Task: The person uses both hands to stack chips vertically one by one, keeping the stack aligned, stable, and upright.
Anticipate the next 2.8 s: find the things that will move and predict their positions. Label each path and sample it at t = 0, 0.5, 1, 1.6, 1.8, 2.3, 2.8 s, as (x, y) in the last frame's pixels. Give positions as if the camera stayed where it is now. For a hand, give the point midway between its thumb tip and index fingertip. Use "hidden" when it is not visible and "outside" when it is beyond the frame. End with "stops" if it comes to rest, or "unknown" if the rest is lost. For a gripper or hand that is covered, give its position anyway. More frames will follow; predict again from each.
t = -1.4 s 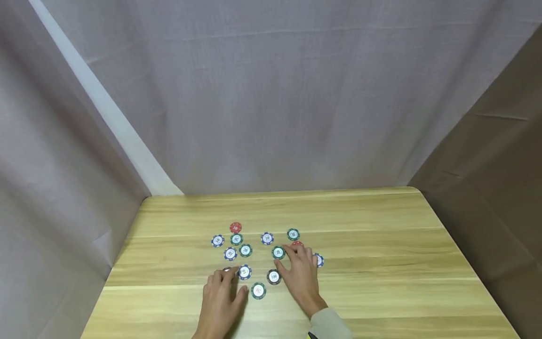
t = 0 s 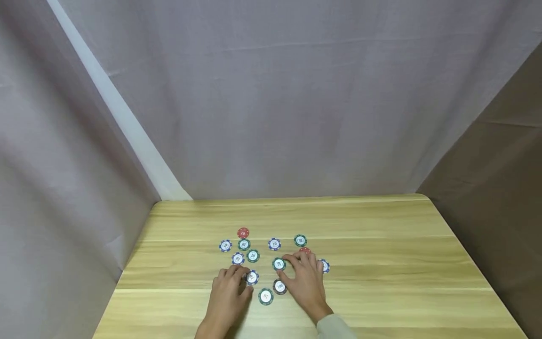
blue poker chip: (252, 277) (252, 277) (252, 277) (261, 270) (265, 267) (270, 263) (274, 264)
left hand: (261, 280) (262, 277) (262, 277) (270, 269) (274, 266) (279, 262) (284, 264)

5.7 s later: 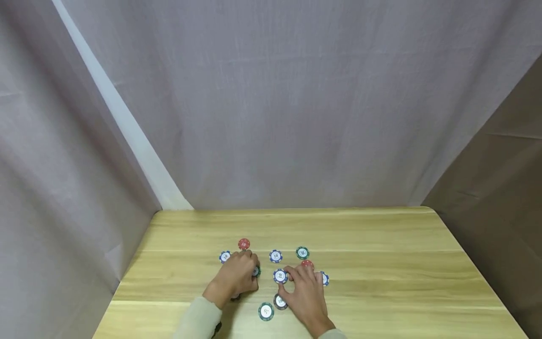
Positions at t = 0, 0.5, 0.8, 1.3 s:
green poker chip: (256, 271) (267, 272) (269, 272) (280, 275)
left hand: (263, 271) (275, 272) (279, 272) (288, 272)

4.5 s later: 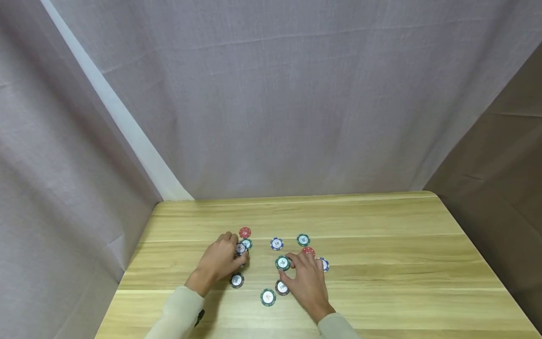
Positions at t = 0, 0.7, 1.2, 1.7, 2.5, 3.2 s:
blue poker chip: (240, 249) (266, 257) (277, 261) stops
left hand: (251, 248) (274, 256) (285, 259) (289, 260) (278, 256) (250, 262)

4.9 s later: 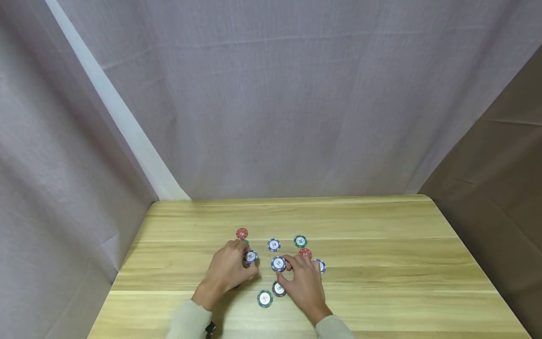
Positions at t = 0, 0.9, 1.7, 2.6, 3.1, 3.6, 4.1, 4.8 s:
blue poker chip: (252, 256) (276, 261) stops
dark brown poker chip: (233, 282) (233, 282) (233, 282) (233, 282) (234, 282) (234, 282) (242, 276) (259, 261)
left hand: (260, 258) (285, 262) (286, 260) (246, 275) (244, 280) (243, 281) (252, 276) (270, 260)

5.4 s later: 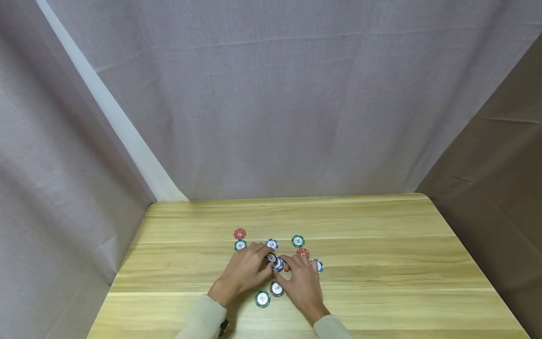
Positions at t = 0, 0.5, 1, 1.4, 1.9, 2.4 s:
left hand: (282, 256) (285, 257) (283, 257) (280, 249) stops

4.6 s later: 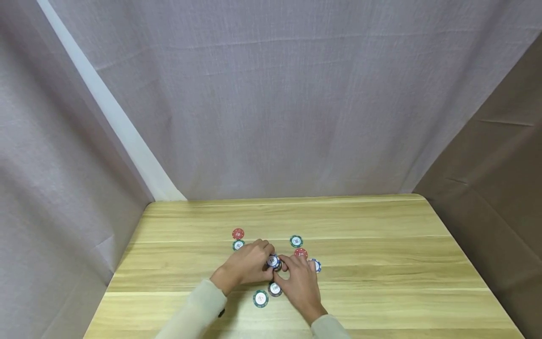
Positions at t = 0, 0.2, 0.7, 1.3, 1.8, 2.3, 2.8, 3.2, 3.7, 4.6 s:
green poker chip: (238, 245) (238, 245) (238, 245) (238, 245) (238, 245) (240, 245) (238, 248) (241, 246) (250, 246) (269, 259)
left hand: (280, 262) (281, 263) (281, 263) (271, 250) (251, 243) (247, 247) (244, 251) (249, 248) (259, 248) (278, 259)

